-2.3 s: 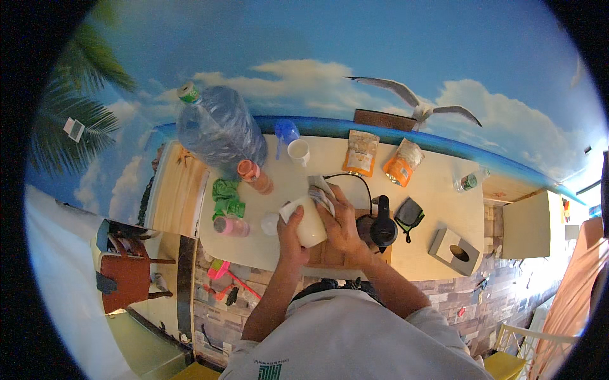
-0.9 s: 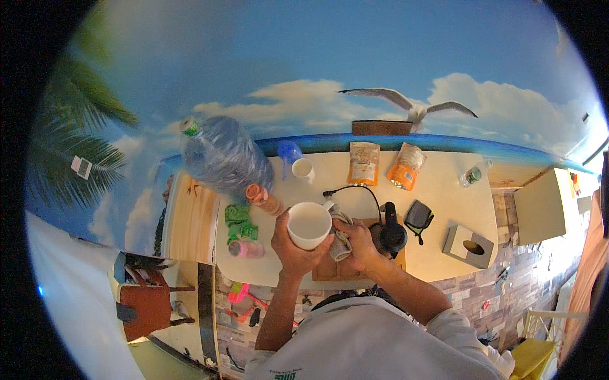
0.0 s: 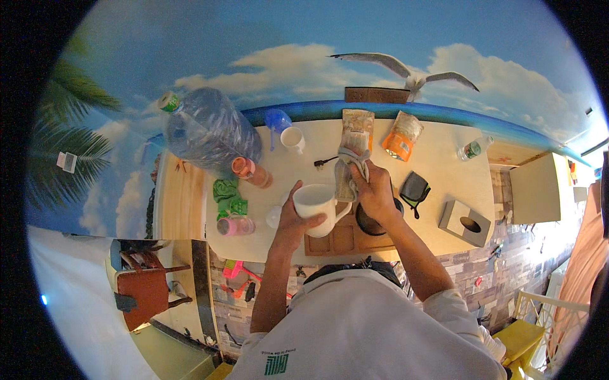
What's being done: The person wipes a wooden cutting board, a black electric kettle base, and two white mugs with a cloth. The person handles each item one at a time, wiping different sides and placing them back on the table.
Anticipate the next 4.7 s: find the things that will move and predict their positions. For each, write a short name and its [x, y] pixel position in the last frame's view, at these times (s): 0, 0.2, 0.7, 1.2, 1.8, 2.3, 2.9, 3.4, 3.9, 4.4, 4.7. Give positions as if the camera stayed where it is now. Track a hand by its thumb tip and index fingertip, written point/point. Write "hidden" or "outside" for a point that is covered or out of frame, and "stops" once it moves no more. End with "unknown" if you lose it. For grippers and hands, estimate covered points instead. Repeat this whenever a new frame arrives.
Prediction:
white ceramic mug: [315, 209] [314, 214] [309, 225] [317, 230] [309, 235] [343, 253] [297, 231] [269, 233] [303, 208] [322, 210] [345, 199]
grey cleaning cloth: [349, 174] [339, 188] [351, 173] [333, 229] [332, 242] [346, 268] [315, 253] [302, 241] [318, 220] [320, 237] [354, 205]
left hand: [326, 216]/[305, 184] [326, 235]/[304, 190] [328, 240]/[311, 205] [329, 248]/[321, 211] [309, 210]/[307, 205] [325, 262]/[299, 236] [284, 229]/[283, 212] [291, 202]/[293, 205] [284, 202]/[290, 192] [308, 210]/[306, 198] [308, 220]/[303, 215]
right hand: [349, 174]/[346, 161] [341, 191]/[336, 189] [355, 185]/[353, 172] [319, 247]/[327, 236] [327, 255]/[317, 238] [337, 251]/[319, 250] [309, 247]/[299, 232] [298, 254]/[290, 237] [296, 227]/[299, 216] [317, 221]/[317, 218] [337, 215]/[345, 214]

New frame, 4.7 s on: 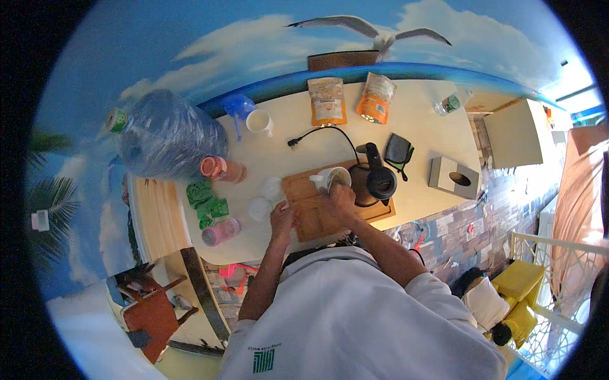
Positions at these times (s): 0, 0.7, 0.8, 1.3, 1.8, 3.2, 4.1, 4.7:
white ceramic mug: [333, 180] [319, 182] [319, 181] [307, 185] [307, 185] hidden hidden hidden
grey cleaning cloth: [339, 180] [335, 179] [333, 179] [340, 201] [319, 176] [297, 170] [329, 157] [310, 159]
white ceramic mug lid: [272, 188] [272, 188] [272, 188] [273, 187] [266, 183] [284, 195] [300, 183] [291, 171]
left hand: [294, 205]/[288, 200] [275, 208]/[271, 205] [273, 204]/[267, 199] [280, 192]/[273, 184] [267, 183]/[263, 176] [267, 164]/[283, 153] [287, 161]/[299, 154] [264, 153]/[285, 141]
right hand: [323, 193]/[331, 190] [322, 195]/[328, 186] [325, 195]/[331, 186] [339, 209]/[340, 203] [315, 186]/[313, 172] [294, 188]/[287, 154] [319, 164]/[313, 161] [307, 181]/[301, 146]

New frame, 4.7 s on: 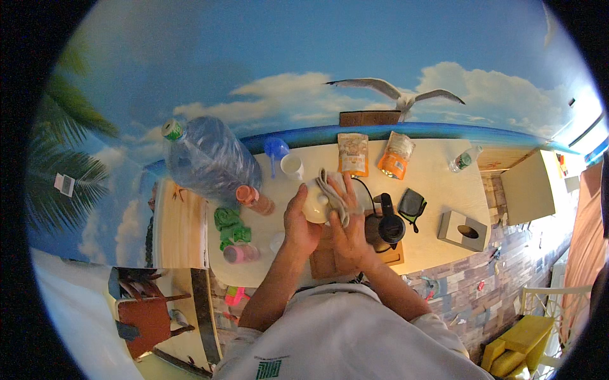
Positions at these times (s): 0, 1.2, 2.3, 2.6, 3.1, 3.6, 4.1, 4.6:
grey cleaning cloth: [334, 196] [329, 212] [352, 204] [342, 212] [333, 213] [367, 215] [317, 227] [315, 231]
white ceramic mug lid: [318, 201] [316, 212] [333, 200] [328, 200] [321, 221] [327, 221] [314, 241] [318, 234]
left hand: [297, 187]/[316, 181] [305, 190]/[317, 188] [320, 197]/[337, 187] [312, 188]/[330, 182] [307, 189]/[323, 188] [306, 186]/[327, 196] [288, 197]/[317, 203] [293, 210]/[313, 203]
right hand: [330, 212]/[328, 185] [322, 225]/[324, 195] [342, 216]/[352, 190] [337, 227]/[343, 199] [331, 222]/[327, 198] [367, 221]/[363, 201] [309, 241]/[307, 218] [312, 244]/[315, 216]

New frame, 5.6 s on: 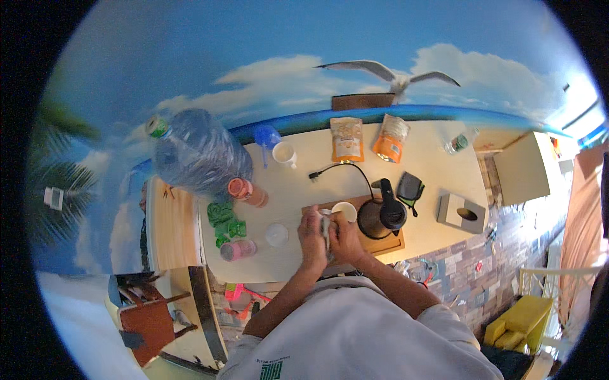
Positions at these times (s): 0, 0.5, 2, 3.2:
grey cleaning cloth: [325, 232] [329, 233] [334, 216] [298, 224]
white ceramic mug lid: [324, 214] [325, 211] [314, 221] [290, 216]
left hand: [314, 214]/[321, 209] [316, 201]/[327, 201] [296, 209]/[308, 206] [272, 207]/[296, 200]
right hand: [329, 224]/[329, 217] [329, 225]/[330, 215] [326, 233]/[326, 226] [300, 247]/[299, 227]

